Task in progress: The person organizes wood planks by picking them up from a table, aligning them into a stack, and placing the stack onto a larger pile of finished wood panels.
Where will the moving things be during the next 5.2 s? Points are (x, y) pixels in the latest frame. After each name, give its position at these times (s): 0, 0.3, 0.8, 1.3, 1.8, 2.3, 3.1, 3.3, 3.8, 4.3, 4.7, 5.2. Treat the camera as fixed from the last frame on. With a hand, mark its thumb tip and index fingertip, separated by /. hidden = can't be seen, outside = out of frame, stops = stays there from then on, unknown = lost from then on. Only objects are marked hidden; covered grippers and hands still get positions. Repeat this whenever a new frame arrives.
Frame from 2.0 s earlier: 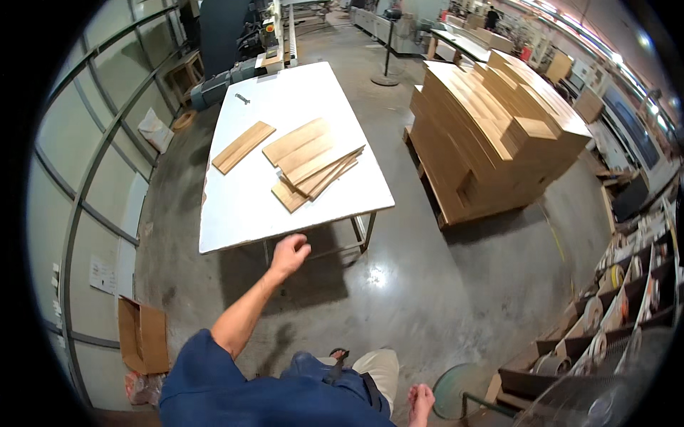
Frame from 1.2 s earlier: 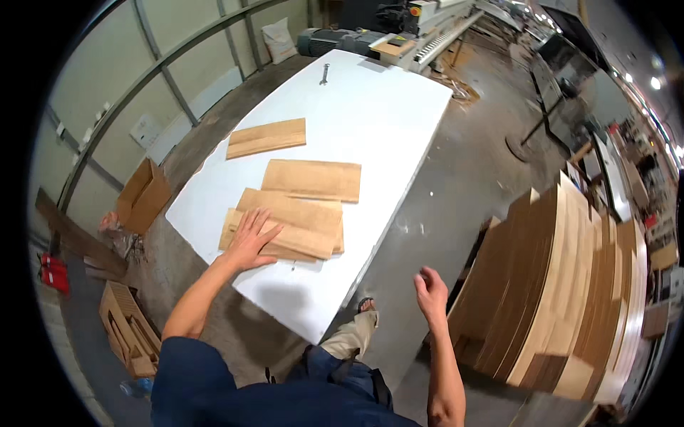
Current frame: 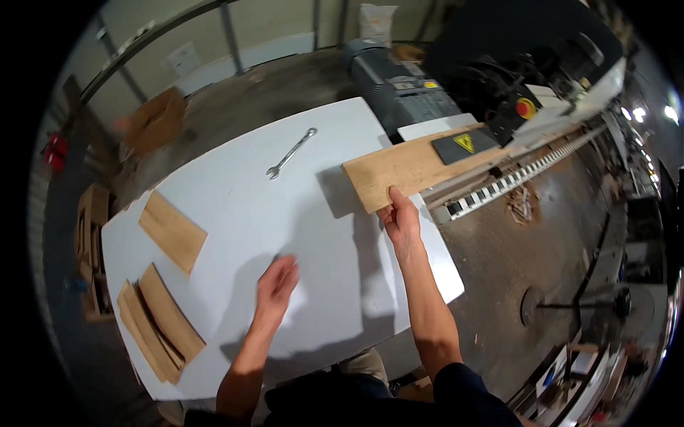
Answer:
light wood plank: (404, 171) (355, 222) (295, 311) (288, 332) (305, 296) (331, 278) (328, 279) (332, 281) (333, 272) (328, 277) (324, 295) (324, 295)
light wood plank: hidden (441, 166) (441, 166) (441, 166) (441, 166) (441, 166) (441, 166) (441, 166) (441, 166) (435, 166) (372, 229) (318, 351)
left hand: (292, 273)/(291, 258) (311, 248)/(310, 235) (237, 354)/(227, 346) (239, 390)/(230, 394) (248, 370)/(239, 367) (295, 370)/(221, 285) (269, 367)/(231, 286) (278, 360)/(226, 300) (263, 299)/(244, 280) (260, 284)/(262, 281) (284, 287)/(277, 275) (271, 354)/(256, 343)
right hand: (395, 187)/(389, 187) (353, 257)/(347, 250) (375, 239)/(382, 197) (384, 215)/(378, 177) (386, 204)/(379, 180) (416, 226)/(407, 207) (404, 237)/(394, 218) (397, 247)/(387, 229) (385, 273)/(380, 262) (413, 177)/(402, 181) (367, 245)/(362, 241) (380, 229)/(372, 200)

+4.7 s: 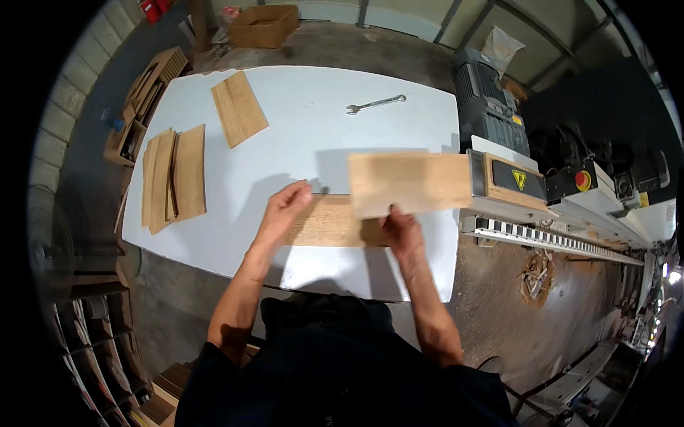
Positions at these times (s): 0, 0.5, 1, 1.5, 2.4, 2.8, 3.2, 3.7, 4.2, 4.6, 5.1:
light wood plank: (410, 183) (322, 211) (303, 230) (308, 210) (294, 232) (271, 222) (291, 198) (307, 202) (339, 193) (345, 194) (324, 222)
light wood plank: (161, 181) (161, 181) (161, 181) (161, 181) (169, 171) (162, 166) (228, 173) (245, 196) (192, 184) (178, 194) (178, 194)
left hand: (307, 196)/(306, 185) (263, 226)/(259, 209) (255, 245)/(251, 228) (227, 194)/(196, 180) (174, 196)/(152, 198) (154, 190)/(150, 186) (186, 209)/(180, 198) (186, 220)/(181, 208) (163, 206)/(166, 207) (233, 205)/(221, 169) (269, 223)/(252, 175)
right hand: (394, 207)/(392, 201) (415, 190)/(422, 168) (405, 195)/(408, 172) (360, 221)/(358, 202) (342, 233)/(332, 216) (325, 222)/(315, 208) (340, 205)/(331, 189) (355, 206)/(346, 180) (366, 207)/(362, 181) (369, 217)/(373, 196) (401, 203)/(397, 209)

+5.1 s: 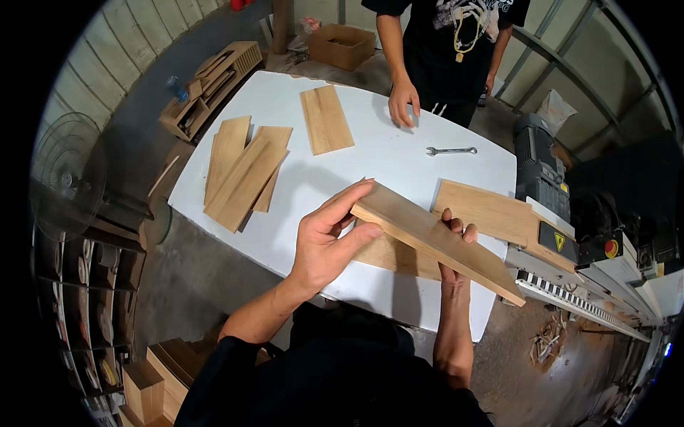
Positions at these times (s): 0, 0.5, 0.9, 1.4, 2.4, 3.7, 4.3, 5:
light wood plank: (438, 240) (439, 242) (401, 259) (394, 257) (412, 262) (412, 262) (412, 262) hidden
light wood plank: (550, 243) (550, 243) (550, 243) (553, 226) (491, 240) (459, 228) (463, 215) (405, 257)
left hand: (378, 232)/(371, 186) (376, 234)/(374, 204) (355, 223)/(358, 222) (352, 220)/(351, 214) (401, 241)/(406, 227) (381, 234)/(394, 206) (388, 192)/(391, 165) (349, 230)/(347, 229)
right hand: (473, 241)/(468, 246) (457, 237)/(453, 237) (453, 285)/(449, 281) (513, 233)/(501, 232) (507, 252)/(515, 233) (511, 235)/(516, 214) (488, 241)/(488, 230) (435, 283)/(442, 287)

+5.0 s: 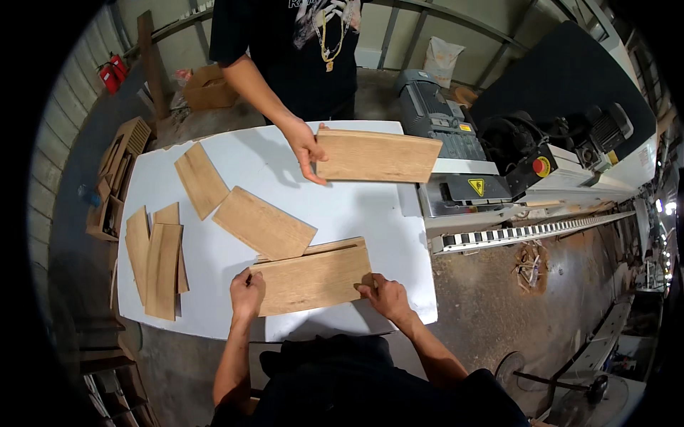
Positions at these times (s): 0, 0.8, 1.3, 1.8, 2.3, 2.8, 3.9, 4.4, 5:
light wood plank: (264, 223) (264, 223) (258, 222) (247, 219) (255, 268) (255, 268) hidden hidden hidden
light wood plank: (376, 157) (300, 178) (302, 190) (354, 200) (325, 273) (323, 279) hidden hidden hidden
light wood plank: hidden hidden (431, 192) (431, 192) (431, 192) (445, 193) (303, 286) hidden hidden
stack of wood planks: hidden hidden hidden hidden hidden hidden (315, 272) (319, 259) (312, 268)
left hand: (259, 275)/(258, 273) (264, 281)/(254, 270) (241, 226)/(242, 228) (228, 232)/(228, 235) (285, 303)/(289, 306) (271, 273)/(266, 270) (283, 280)/(279, 271) (284, 283)/(266, 258) (286, 293)/(243, 263)
right hand: (360, 287)/(372, 286) (344, 215)/(356, 191) (349, 207)/(353, 212) (410, 225)/(402, 223) (386, 264)/(380, 272) (426, 204)/(419, 207) (358, 270)/(368, 268) (363, 274)/(377, 246) (365, 279)/(381, 235)

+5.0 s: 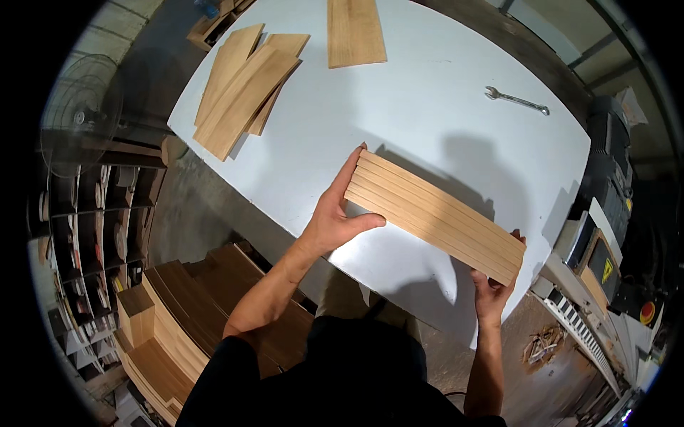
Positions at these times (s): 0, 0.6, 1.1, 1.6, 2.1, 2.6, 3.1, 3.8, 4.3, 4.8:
stack of wood planks: (435, 216) (431, 220) (428, 222) (425, 226) (422, 228) (424, 225) (432, 214) (439, 198) (447, 193) (440, 198)
left hand: (385, 222)/(358, 149) (380, 228)/(361, 156) (377, 228)/(360, 159) (376, 229)/(359, 161) (371, 235)/(358, 164) (374, 232)/(360, 161) (383, 218)/(365, 151) (393, 200)/(373, 141) unknown
right hand: (472, 270)/(519, 240) (473, 275)/(521, 245) (491, 285)/(518, 261) (492, 288)/(517, 266) (488, 293)/(515, 267) (490, 290)/(516, 265) (500, 276)/(519, 256) (508, 260)/(522, 242) (512, 251)/(524, 234) (508, 259)/(521, 240)

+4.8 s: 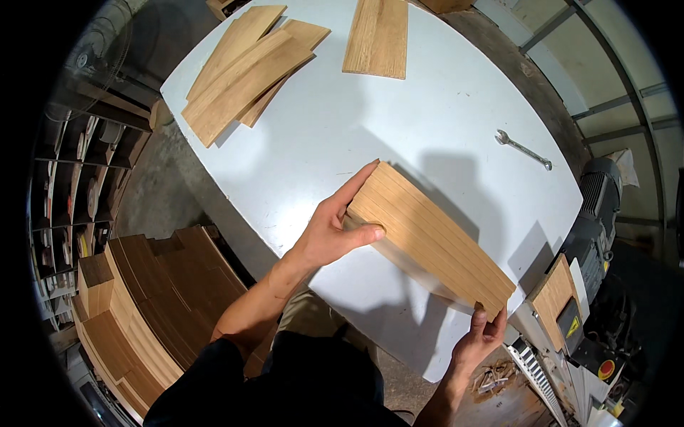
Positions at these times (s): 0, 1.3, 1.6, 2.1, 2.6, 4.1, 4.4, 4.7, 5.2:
light wood plank: hidden hidden hidden (432, 250) (388, 210) (368, 48) stops
stack of wood planks: (431, 239) (419, 255) (419, 258) (420, 259) (418, 257) (418, 262) (425, 261) (424, 261) (411, 270)
left hand: (381, 234)/(375, 167) (368, 255)/(363, 182) (362, 240)/(360, 180) (355, 198)/(365, 187) (303, 146)/(312, 140) (380, 124)/(415, 102) (362, 258)/(381, 164) (371, 255)/(385, 170) (350, 284)/(336, 191)
right hand: (485, 309)/(499, 290) (473, 325)/(496, 308) (475, 323)/(493, 306) (457, 332)/(519, 307) (440, 315)/(492, 281) (420, 280)/(447, 254) (420, 296)/(473, 253) (447, 320)/(505, 294) (456, 307)/(495, 278)

